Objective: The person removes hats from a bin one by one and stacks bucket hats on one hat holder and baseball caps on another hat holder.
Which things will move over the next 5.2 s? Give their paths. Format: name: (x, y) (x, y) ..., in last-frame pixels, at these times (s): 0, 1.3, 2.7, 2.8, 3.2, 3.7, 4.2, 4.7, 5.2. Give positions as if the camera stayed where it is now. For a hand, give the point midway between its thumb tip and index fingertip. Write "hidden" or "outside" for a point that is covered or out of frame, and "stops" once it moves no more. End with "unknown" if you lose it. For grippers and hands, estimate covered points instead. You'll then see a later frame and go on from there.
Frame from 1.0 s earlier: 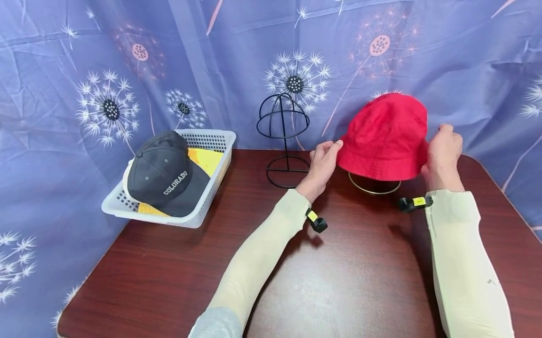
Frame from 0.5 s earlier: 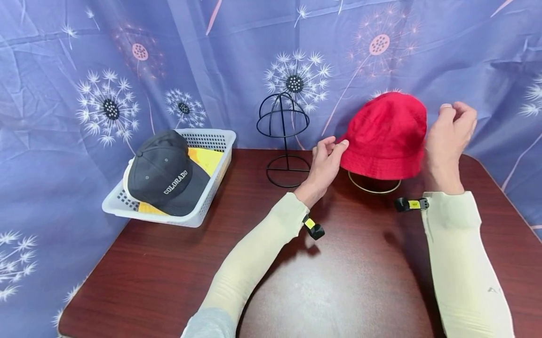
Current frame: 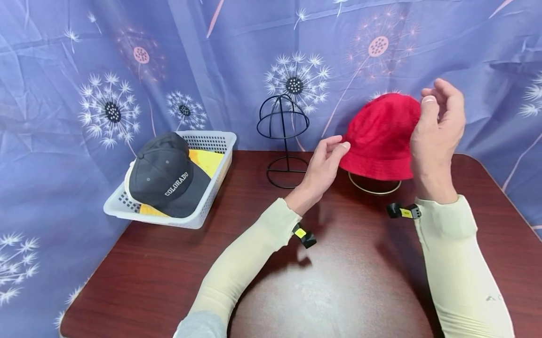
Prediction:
left hand: (347, 140) (304, 139) (228, 122) (220, 119) (187, 111) (163, 109) (151, 114) (150, 126) (156, 138)
right hand: (434, 90) (344, 118) (288, 140) (286, 142) (275, 149) (262, 159) (245, 168) (224, 182) (211, 190)

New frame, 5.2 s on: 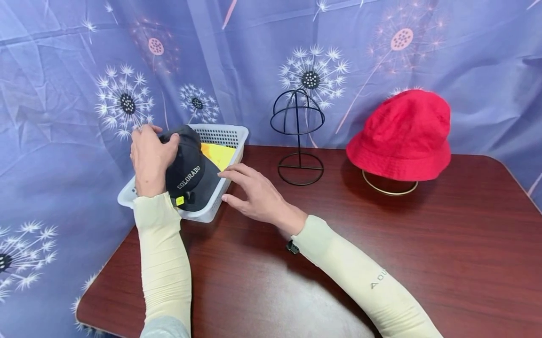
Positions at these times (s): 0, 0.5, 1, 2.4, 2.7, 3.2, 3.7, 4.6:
dark gray Colorado baseball cap: (184, 166) (181, 166) (179, 166) (178, 167) (178, 166) (177, 164) (174, 156) (168, 141)
left hand: (169, 132) (166, 139) (165, 134) (181, 141) (181, 134) (187, 135) (170, 119) (151, 104)
right hand: (223, 186) (215, 195) (209, 204) stops

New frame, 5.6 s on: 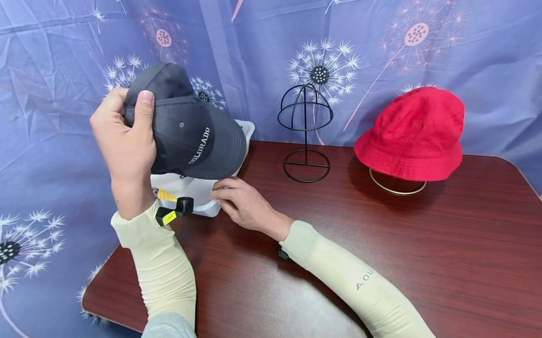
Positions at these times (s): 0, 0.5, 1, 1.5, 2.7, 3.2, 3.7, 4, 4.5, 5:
dark gray Colorado baseball cap: (183, 125) (185, 127) (189, 128) (193, 130) (224, 140) (248, 148) (253, 151) (257, 152) (260, 156) (261, 164)
left hand: (153, 93) (150, 93) (155, 95) (158, 95) (186, 100) (212, 103) (223, 101) (228, 100) (232, 101) (234, 107)
right hand: (217, 200) (218, 201) (218, 202) (220, 201) (267, 171) (301, 161) (309, 174) (305, 189) (303, 188) (310, 186)

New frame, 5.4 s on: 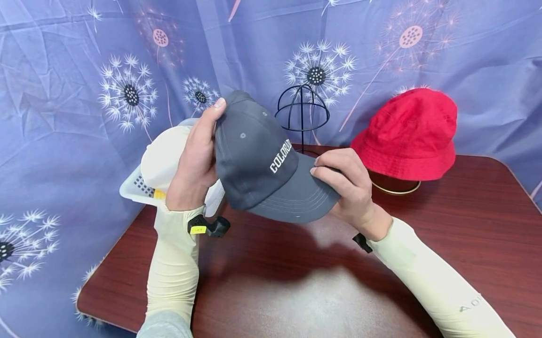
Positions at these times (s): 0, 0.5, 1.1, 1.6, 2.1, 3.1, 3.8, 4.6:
dark gray Colorado baseball cap: (265, 160) (279, 146) (306, 131) (314, 129) (316, 128) (306, 131) (308, 128) (309, 127)
left hand: (234, 108) (237, 117) (274, 124) (289, 135) (279, 134) (244, 113) (233, 108) (233, 105)
right hand: (316, 174) (328, 161) (340, 139) (345, 130) (349, 129) (360, 129) (377, 125) (378, 126)

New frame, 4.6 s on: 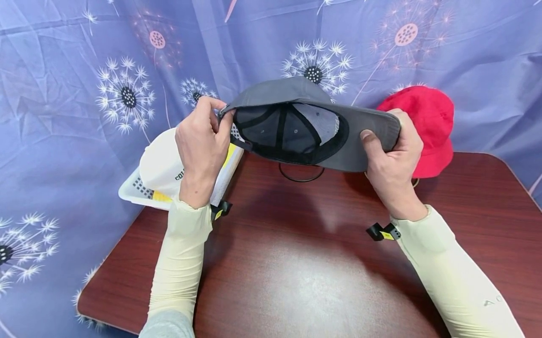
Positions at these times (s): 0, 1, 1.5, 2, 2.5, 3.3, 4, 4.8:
dark gray Colorado baseball cap: (305, 127) (315, 128) (322, 129) (324, 129) (320, 122) (296, 136) (286, 139) (273, 140)
left hand: (229, 106) (246, 117) (264, 129) (284, 147) (279, 126) (254, 111) (240, 105) (225, 102)
right hand: (374, 124) (379, 121) (377, 122) (376, 128) (369, 136) (333, 177) (298, 191) (288, 210)

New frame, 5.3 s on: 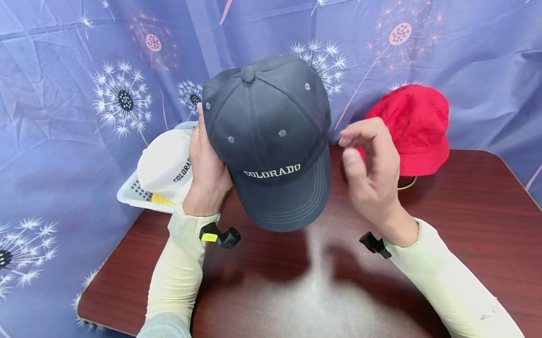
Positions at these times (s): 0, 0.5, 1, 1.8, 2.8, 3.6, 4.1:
dark gray Colorado baseball cap: (269, 140) (282, 143) (293, 147) (299, 132) (299, 122) (299, 127) (297, 132)
left hand: (218, 101) (231, 111) (246, 115) (255, 109) (267, 102) (270, 104) (270, 112)
right hand: (347, 140) (336, 119) (347, 122) (350, 104) (340, 97) (336, 105) (333, 111)

